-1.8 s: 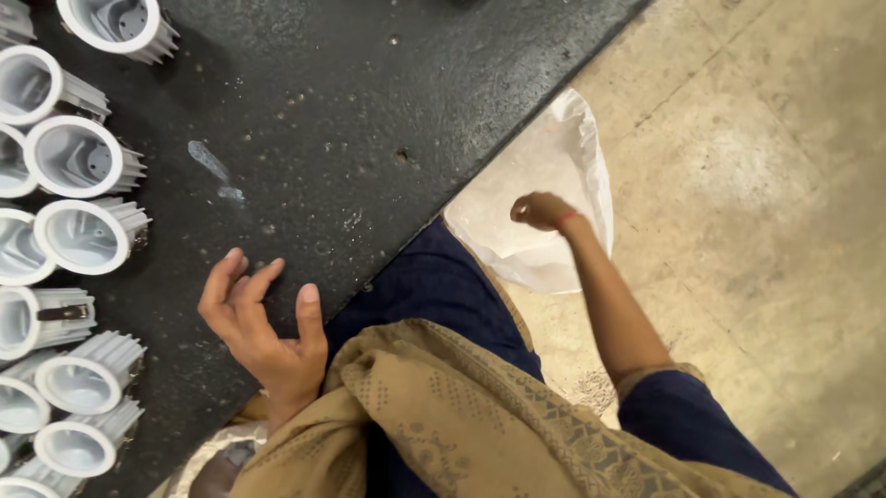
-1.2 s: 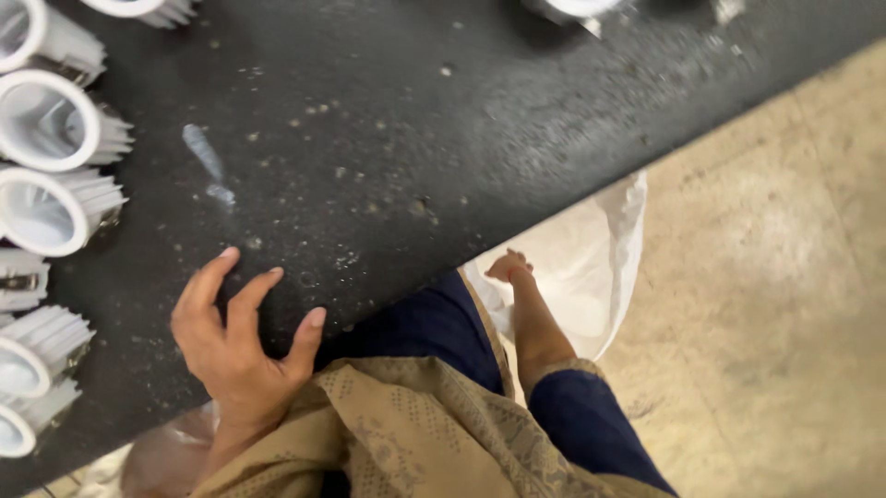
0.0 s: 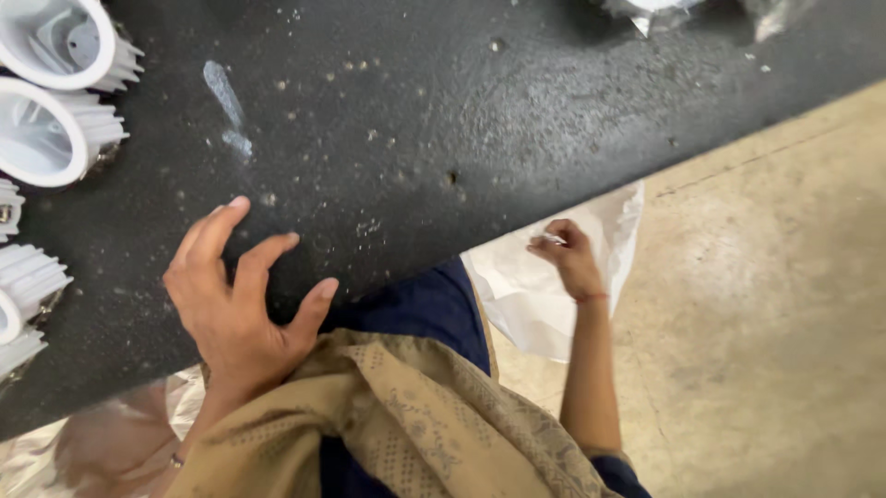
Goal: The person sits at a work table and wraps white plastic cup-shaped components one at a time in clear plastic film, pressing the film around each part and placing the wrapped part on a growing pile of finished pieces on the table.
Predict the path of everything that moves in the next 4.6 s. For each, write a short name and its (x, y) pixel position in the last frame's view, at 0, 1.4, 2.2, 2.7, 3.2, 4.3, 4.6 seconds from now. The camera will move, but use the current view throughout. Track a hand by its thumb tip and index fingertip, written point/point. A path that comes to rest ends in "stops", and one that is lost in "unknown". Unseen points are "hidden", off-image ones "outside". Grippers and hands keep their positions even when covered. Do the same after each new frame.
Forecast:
white ribbed plastic cup: outside outside outside outside outside (170, 344) (144, 363)
clear plastic film bag: (550, 241) outside outside outside outside outside outside
left hand: (334, 276)/(288, 238) outside outside outside outside outside outside
right hand: (536, 239)/(545, 230) outside/(104, 489) outside/(62, 491) outside/(37, 470) outside outside outside

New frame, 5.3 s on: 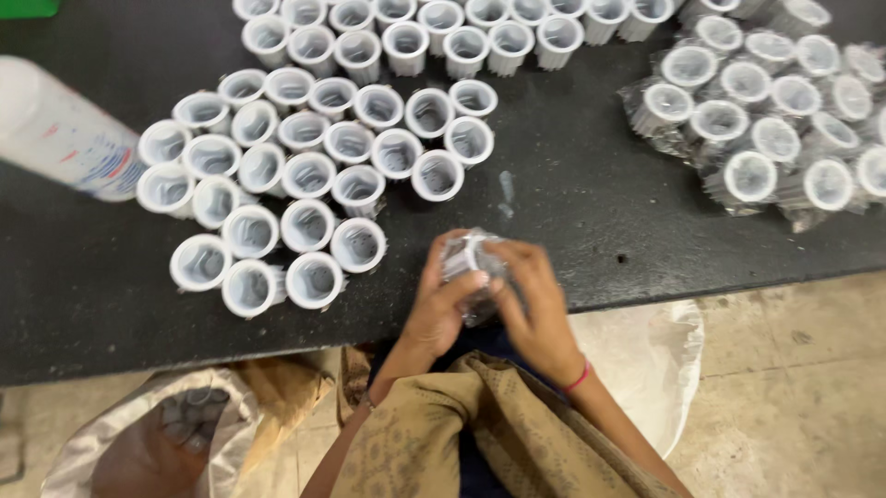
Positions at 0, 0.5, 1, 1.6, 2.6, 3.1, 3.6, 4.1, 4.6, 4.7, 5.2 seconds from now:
white ribbed plastic cup: (471, 259) (485, 257) (613, 185) (687, 167) stops
clear plastic film bag: (473, 267) (473, 258) (599, 188) (680, 173) stops
clear plastic film bag: hidden hidden hidden hidden hidden (675, 322) (645, 303) (468, 259) (483, 260) (487, 265) (512, 257)
left hand: (479, 279)/(469, 236) (477, 256)/(485, 229) (565, 276)/(534, 211) (579, 264)/(563, 222) (654, 253)/(626, 222) (648, 270)/(624, 235) (622, 299)/(621, 296) (430, 243)/(433, 250) (443, 249)/(425, 241) (444, 249)/(426, 238) (469, 276)/(432, 228)
right hand: (496, 286)/(491, 252) (500, 282)/(518, 250) (637, 213)/(646, 188) (767, 183)/(785, 175) (613, 342)/(623, 333) (673, 327)/(672, 305) (646, 322)/(664, 255) (529, 261)/(525, 246) (510, 289)/(516, 283) (541, 303)/(527, 297) (506, 296)/(513, 235)

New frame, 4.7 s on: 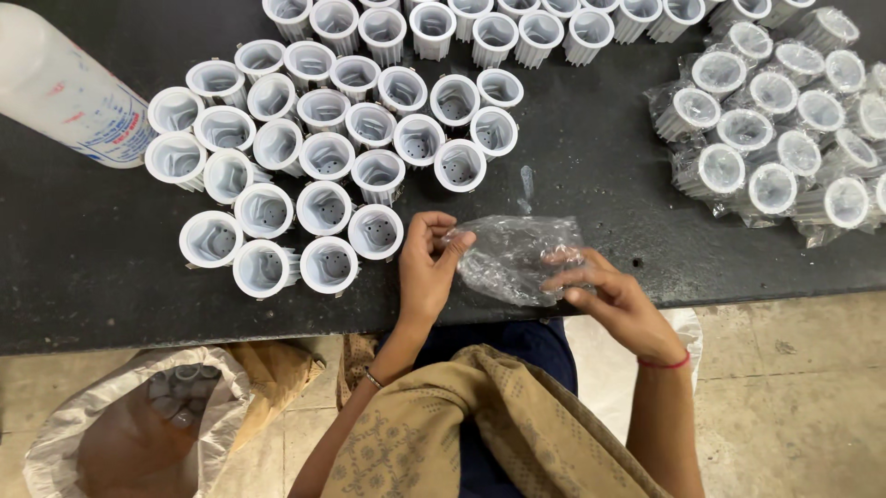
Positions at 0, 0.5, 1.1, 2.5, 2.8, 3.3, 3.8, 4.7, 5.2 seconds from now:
white ribbed plastic cup: (493, 131) (493, 131) (493, 131) (600, 271) (559, 244) (509, 240) (506, 258) (489, 246) (484, 245)
clear plastic film bag: (516, 257) (547, 250) (531, 255) (519, 247) (522, 256) (517, 242) (521, 248) (484, 250) (485, 245)
left hand: (471, 237)/(452, 224) (498, 268)/(461, 214) (477, 252)/(475, 236) (477, 258)/(482, 220) (484, 274)/(490, 229) (506, 274)/(469, 200) (501, 285)/(499, 223) (464, 263)/(473, 211) (490, 258)/(482, 218)
right hand: (572, 301)/(557, 294) (539, 292)/(550, 227) (548, 308)/(559, 220) (623, 247)/(615, 259) (598, 233)/(580, 232) (556, 249)/(543, 232) (514, 323)/(574, 184) (512, 276)/(493, 243) (482, 288)/(500, 254)

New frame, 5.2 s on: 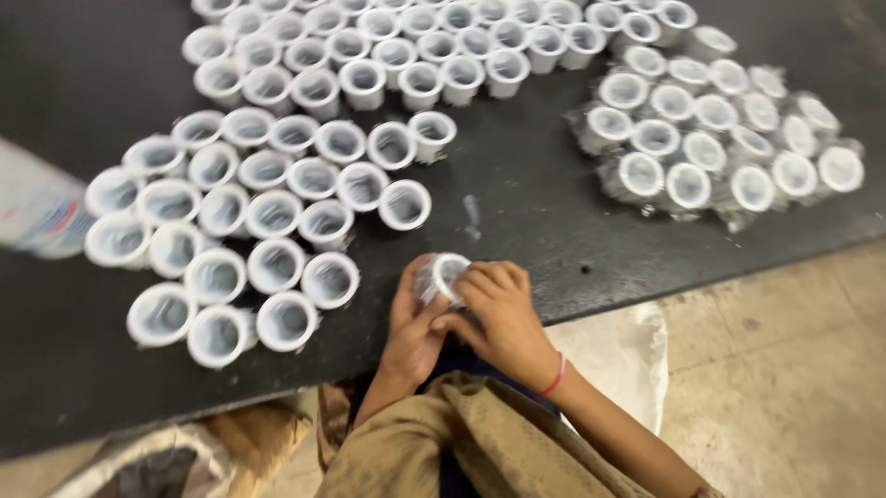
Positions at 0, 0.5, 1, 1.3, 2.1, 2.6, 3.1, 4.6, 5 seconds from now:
white ribbed plastic cup: (444, 278) (454, 270) (683, 232) (711, 212) (725, 218) (733, 222) stops
clear plastic film bag: (440, 279) (452, 271) (679, 233) (710, 214) (727, 230) stops
clear plastic film bag: hidden hidden hidden hidden hidden hidden (700, 341) (500, 282) (496, 291)
left hand: (443, 292)/(432, 255) (475, 280)/(463, 246) (500, 276)/(459, 226) (494, 275)/(471, 236) (569, 276)/(565, 242) (587, 272)/(584, 238) (605, 288)/(600, 250) (436, 278)/(426, 279) (441, 277)/(435, 274)
right hand: (440, 324)/(452, 287) (494, 298)/(487, 267) (705, 256)/(701, 241) (730, 225)/(731, 208) (601, 339)/(599, 339) (583, 337)/(597, 328) (724, 324)/(736, 323) (531, 293)/(521, 253) (531, 309)/(508, 286)

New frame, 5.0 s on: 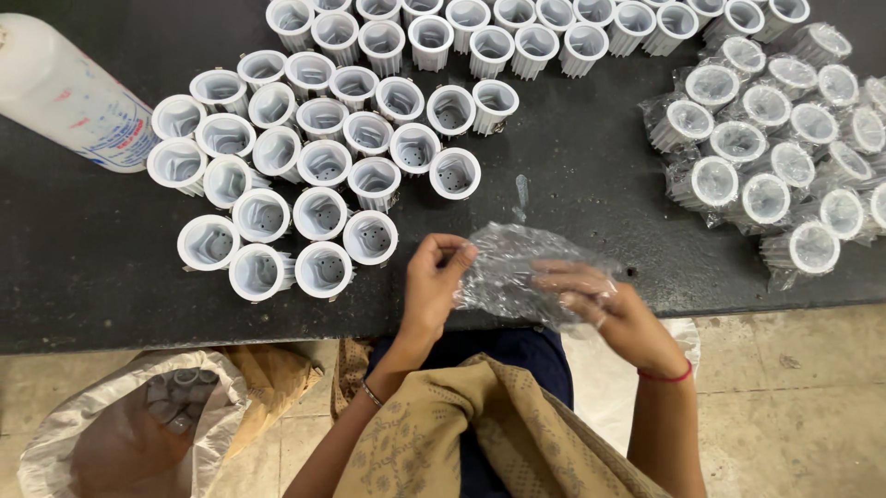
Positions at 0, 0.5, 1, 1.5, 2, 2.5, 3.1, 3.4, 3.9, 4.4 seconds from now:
white ribbed plastic cup: (454, 173) (454, 173) (454, 173) (599, 182) (587, 270) (569, 276) (545, 263) (516, 254) (465, 243) (499, 269)
clear plastic film bag: (530, 274) (513, 266) (500, 265) (508, 261) (514, 257) (520, 261) (526, 259) (525, 258) (486, 228) (508, 269)
left hand: (474, 249)/(468, 245) (453, 247)/(437, 240) (443, 252)/(454, 241) (446, 249)/(452, 236) (464, 255)/(463, 236) (474, 262)/(468, 234) (481, 263)/(466, 218) (494, 278)/(485, 238) (456, 251)/(454, 219) (481, 282)/(489, 242)
right hand: (565, 299)/(544, 270) (532, 325)/(532, 238) (506, 218)/(502, 198) (626, 181)/(619, 178) (618, 247)/(600, 254) (603, 251)/(586, 262) (572, 274)/(561, 266) (542, 273)/(530, 262) (557, 302)/(616, 195) (530, 266)/(515, 259)

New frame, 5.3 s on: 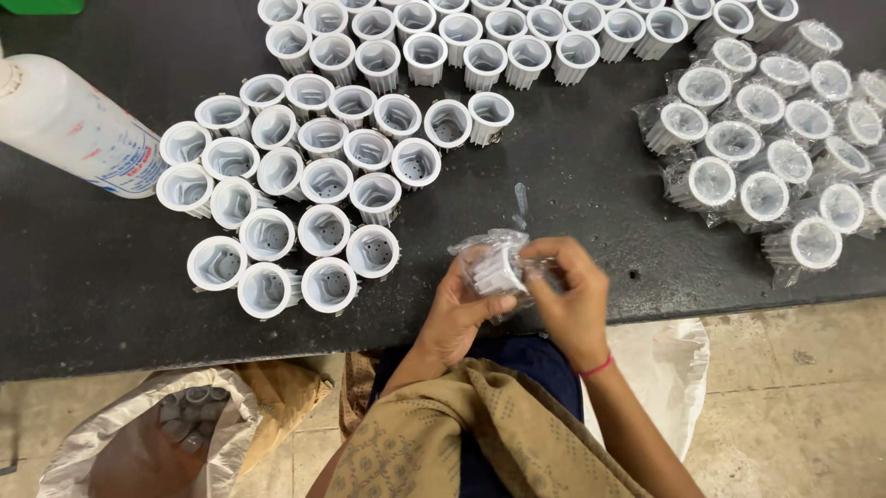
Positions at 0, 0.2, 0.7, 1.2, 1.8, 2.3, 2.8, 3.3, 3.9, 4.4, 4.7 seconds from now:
white ribbed plastic cup: (497, 267) (486, 254) (510, 252) (662, 150) (663, 151) (663, 151) hidden hidden hidden hidden hidden
white ribbed plastic cup: (489, 116) (489, 116) (489, 116) (489, 116) (490, 116) (455, 205) (446, 205) stops
clear plastic film bag: (494, 268) (482, 251) (494, 253) (650, 154) (652, 167) stops
clear plastic film bag: hidden hidden hidden hidden hidden hidden hidden hidden hidden (691, 349) (715, 351)
left hand: (508, 304)/(494, 251) (493, 284)/(479, 240) (509, 283)/(496, 228) (488, 271)/(468, 230) (488, 270)/(469, 234) (472, 269)/(449, 241) (513, 265)/(500, 240) (581, 271)/(580, 250) (585, 274)/(583, 253) (570, 289)/(575, 270) (578, 318)/(579, 297)
right hand: (529, 263)/(529, 246) (498, 301)/(507, 253) (526, 286)/(519, 261) (644, 175)/(653, 159) (493, 134)/(498, 123) (497, 234)/(496, 203) (696, 351)/(678, 349) (617, 332)/(623, 325) (655, 312)/(657, 312) (690, 366)/(712, 354) (711, 383)/(729, 379)

